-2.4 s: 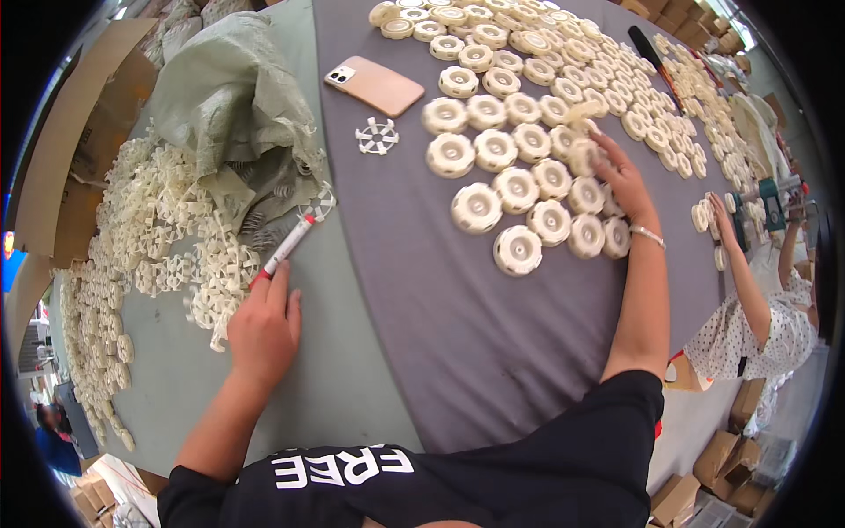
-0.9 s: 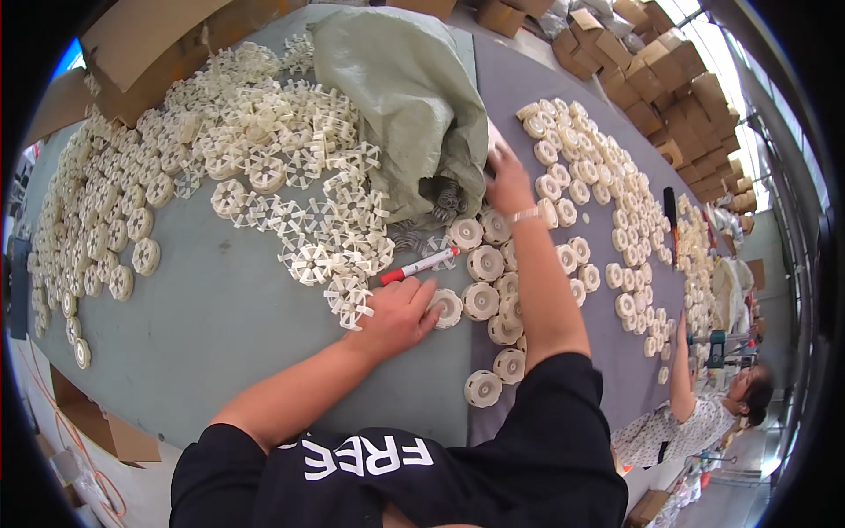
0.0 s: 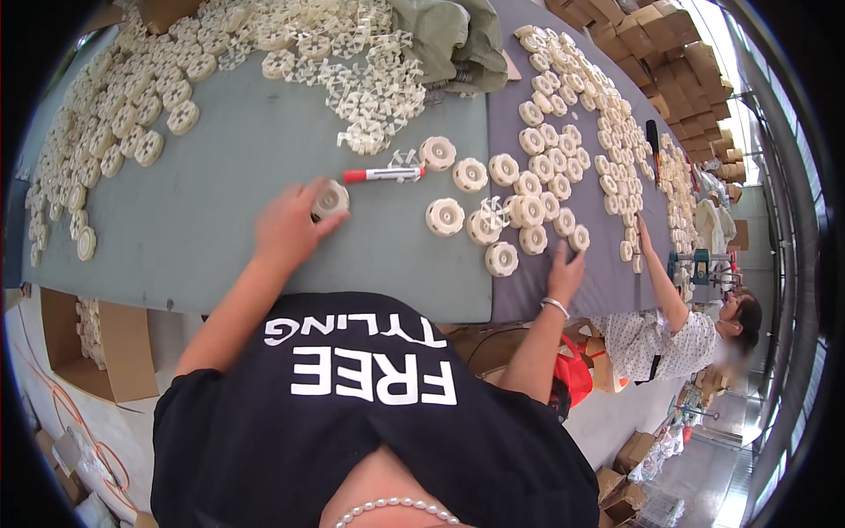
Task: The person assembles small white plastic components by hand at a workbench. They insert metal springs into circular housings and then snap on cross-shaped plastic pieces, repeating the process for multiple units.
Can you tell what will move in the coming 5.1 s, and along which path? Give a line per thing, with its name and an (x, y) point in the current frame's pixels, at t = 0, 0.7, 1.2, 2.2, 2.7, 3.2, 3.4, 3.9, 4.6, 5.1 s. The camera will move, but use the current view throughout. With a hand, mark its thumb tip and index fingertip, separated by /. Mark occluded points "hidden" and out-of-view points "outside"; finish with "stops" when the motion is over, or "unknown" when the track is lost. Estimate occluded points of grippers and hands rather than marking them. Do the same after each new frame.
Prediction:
red and white marker: (383, 174) (381, 174) (282, 177) (231, 92) stops
round white housing: (330, 201) (317, 221) (296, 220) (293, 193) (285, 254) (269, 253) (269, 253) (280, 244) (274, 245) (280, 250)
white spoked plastic piece: (495, 211) (396, 175) (295, 149) (265, 111) (279, 156) (279, 156) (279, 156) (300, 147) (273, 243) (276, 248)
bunch of metal springs: hidden hidden hidden (232, 176) (252, 226) (285, 292) (235, 274) (274, 266) (261, 265) (276, 275)
metal coil spring: hidden hidden hidden hidden hidden (303, 253) (282, 248) (290, 242) hidden hidden
left hand: (344, 215)/(324, 182) (326, 240)/(305, 205) (307, 239)/(286, 200) (237, 173)/(242, 164) (278, 233)/(293, 249) (284, 248)/(304, 277) (242, 237)/(257, 245) (293, 270)/(279, 222) (280, 253)/(272, 231) (297, 274)/(277, 223)
right hand: (559, 242)/(581, 246) (408, 166)/(405, 160) (279, 135)/(291, 132) (281, 138)/(260, 107) (289, 263)/(275, 225) (302, 263)/(297, 240) (290, 249)/(283, 227) (311, 158)/(313, 124) (307, 255)/(284, 220) (306, 266)/(283, 230)

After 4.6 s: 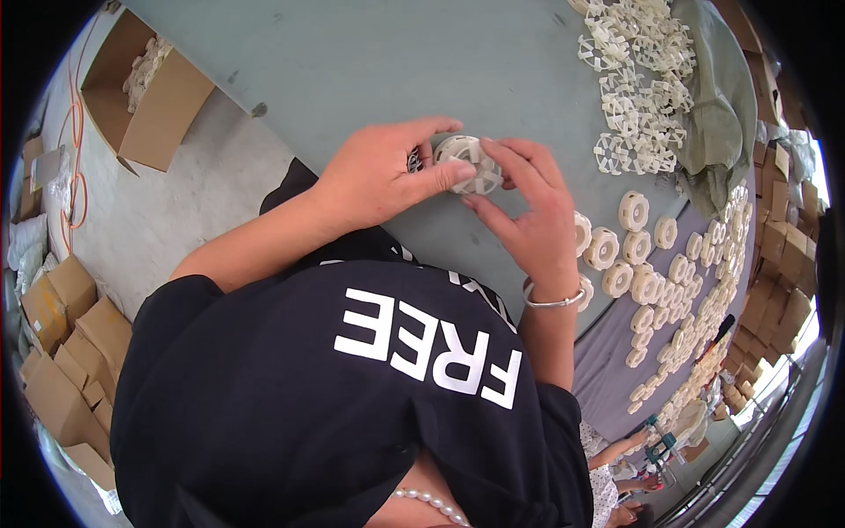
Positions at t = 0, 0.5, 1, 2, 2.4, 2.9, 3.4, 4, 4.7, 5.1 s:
round white housing: (465, 165) (462, 172) (486, 66) (472, 7) stops
round white housing: hidden hidden hidden (521, 218) (505, 201) hidden hidden (468, 166) (468, 168) (468, 182)
round white housing: hidden hidden (569, 233) (569, 233) (559, 148) (515, 134) stops
white spoked plastic piece: (473, 166) (463, 169) (487, 62) (473, 1) stops
bunch of metal springs: (415, 160) (419, 182) hidden hidden hidden (448, 192) (443, 179) (419, 130) (430, 149) (434, 165)
metal coil spring: hidden hidden hidden hidden hidden hidden (493, 173) (519, 136) stops
left hand: (453, 172)/(455, 137) (441, 201)/(467, 134) (478, 126)/(489, 88) (507, 243)/(523, 196) (486, 226)/(506, 171) (482, 161)/(516, 132) (487, 143)/(492, 142) (452, 77)/(458, 104) (454, 181)/(465, 129) (446, 214)/(469, 151)
right hand: (474, 197)/(488, 145) (459, 205)/(475, 151) (579, 165)/(613, 127) (558, 227)/(569, 212) (559, 169)/(571, 160) (485, 197)/(497, 157) (493, 188)/(508, 155) (521, 152)/(528, 132) (601, 189)/(587, 185) (560, 213)/(588, 182)

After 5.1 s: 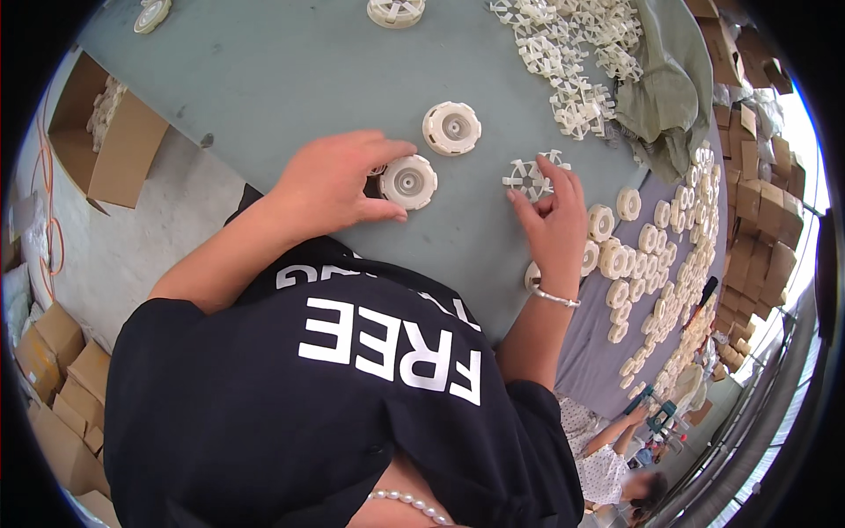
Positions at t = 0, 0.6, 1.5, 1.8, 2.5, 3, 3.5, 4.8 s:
round white housing: (408, 182) (409, 183) (314, 15) stops
round white housing: hidden (542, 276) (464, 227) (397, 170) (391, 176) (406, 191) (416, 192) (336, 71)
white spoked plastic piece: (527, 181) (416, 183) (312, 10) stops
white spoked plastic piece: (554, 164) (552, 171) (552, 171) (552, 171) (552, 171) (496, 213) (503, 207) (336, 67)
bunch of metal springs: (378, 170) (367, 174) (398, 181) (402, 235) (342, 170) (354, 179) (367, 189) (296, 108)
left hand: (395, 217)/(410, 152) (400, 187)/(400, 150) (385, 184)/(413, 148) (445, 215)/(469, 192) (369, 186)/(387, 144) (384, 219)/(411, 158) (403, 226)/(418, 154) (350, 129)/(348, 77)
right hand: (513, 200)/(538, 165) (412, 212)/(433, 165) (471, 246)/(500, 223) (440, 230)/(454, 204) (399, 194)/(404, 165) (502, 210)/(505, 198) (487, 229)/(510, 184) (521, 233)/(559, 210)

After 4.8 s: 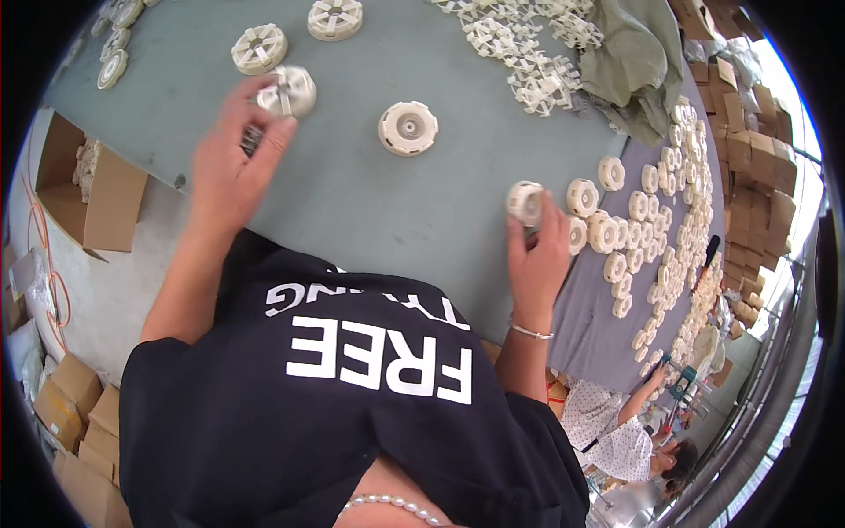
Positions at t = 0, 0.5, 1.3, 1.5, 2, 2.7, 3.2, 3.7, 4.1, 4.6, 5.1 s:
round white housing: (527, 203) (353, 195) (353, 195) (353, 195) (357, 196) (405, 195) (409, 201) stops
round white housing: hidden hidden (582, 198) (565, 187) (448, 151) stops
round white housing: hidden (570, 234) (570, 234) (553, 233) (507, 229) stops
round white housing: (611, 174) (611, 174) (611, 174) (611, 174) (590, 156) (524, 130) stops
bunch of metal springs: (252, 137) (275, 165) (320, 219) (296, 225) (313, 198) (324, 205) (332, 211) (370, 194) (405, 180) (396, 187) (388, 193)
left hand: (304, 147)/(297, 97) (397, 197)/(420, 155) (328, 184)/(353, 194) (329, 173)/(329, 192) (354, 228)/(344, 170) (391, 234)/(399, 166) (356, 194)/(383, 166) (404, 189)/(409, 151) (391, 172)/(397, 188) (408, 191)/(419, 179) (407, 195)/(414, 189)
right hand: (500, 219)/(536, 189) (389, 235)/(398, 198) (600, 209)/(607, 203) (571, 201)/(580, 191) (597, 150)/(599, 144) (547, 173)/(556, 161) (419, 221)/(420, 202) (412, 201)/(414, 170) (432, 190)/(434, 174) (418, 214)/(439, 189) (410, 224)/(420, 186)

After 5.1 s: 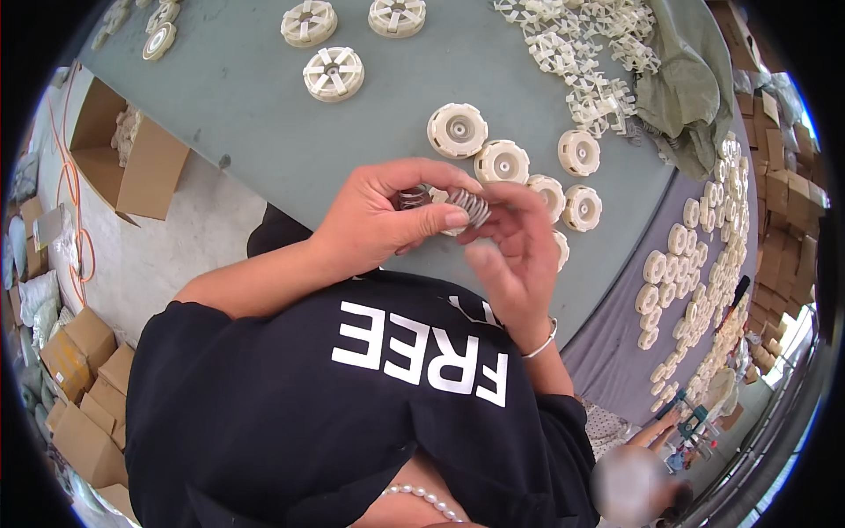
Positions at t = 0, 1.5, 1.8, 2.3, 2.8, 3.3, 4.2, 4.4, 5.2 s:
bunch of metal springs: (442, 202) (427, 244) (412, 271) (407, 222) (402, 175) (532, 185) hidden hidden hidden
left hand: (462, 207)/(469, 201) (453, 191)/(486, 202) (469, 219)/(493, 216) (375, 123)/(399, 122) (406, 143)/(441, 137) (533, 192)/(567, 148) unknown
right hand: (460, 236)/(475, 199) (533, 210)/(550, 191) (463, 255)/(471, 230) (551, 263)/(568, 247) (622, 96)/(628, 89) (585, 187)/(588, 175) (621, 150)/(646, 137) (612, 122)/(623, 111) (622, 209)/(632, 194)

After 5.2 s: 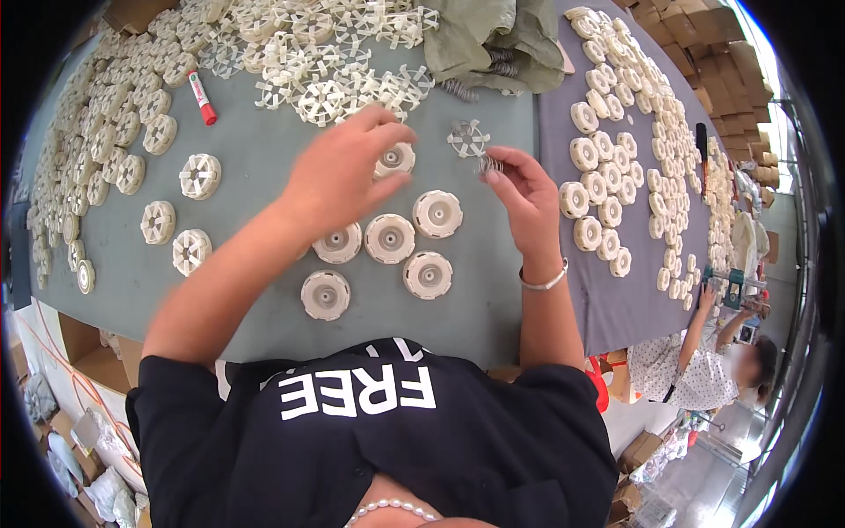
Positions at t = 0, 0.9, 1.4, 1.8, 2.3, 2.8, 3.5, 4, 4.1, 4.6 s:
round white housing: (325, 294) (325, 294) (325, 294) (325, 294) (325, 294) (325, 294) (332, 297) (340, 310) (340, 308) (330, 312)
white spoked plastic piece: (469, 137) (469, 137) (469, 137) (469, 137) (469, 137) (469, 137) (500, 227) (515, 229) (537, 221) (369, 311)
tangled metal springs: (491, 165) (436, 236) (451, 217) (450, 223) (331, 245) (238, 266) hidden hidden hidden hidden
left hand: (400, 185)/(410, 145) (427, 222)/(422, 229) (439, 224)/(438, 217) (442, 240)/(435, 221) (356, 199)/(372, 187) (229, 240)/(255, 240) (345, 322)/(326, 272) (349, 329)/(342, 283) (351, 326)/(344, 283) (335, 328)/(326, 282)
right hand: (485, 180)/(487, 159) (432, 253)/(446, 244) (455, 221)/(457, 213) (461, 226)/(458, 210) (516, 185)/(509, 168) (444, 216)/(455, 205) (519, 212)/(518, 203) (514, 247)/(529, 210) (524, 246)/(541, 208) (393, 329)/(384, 286)

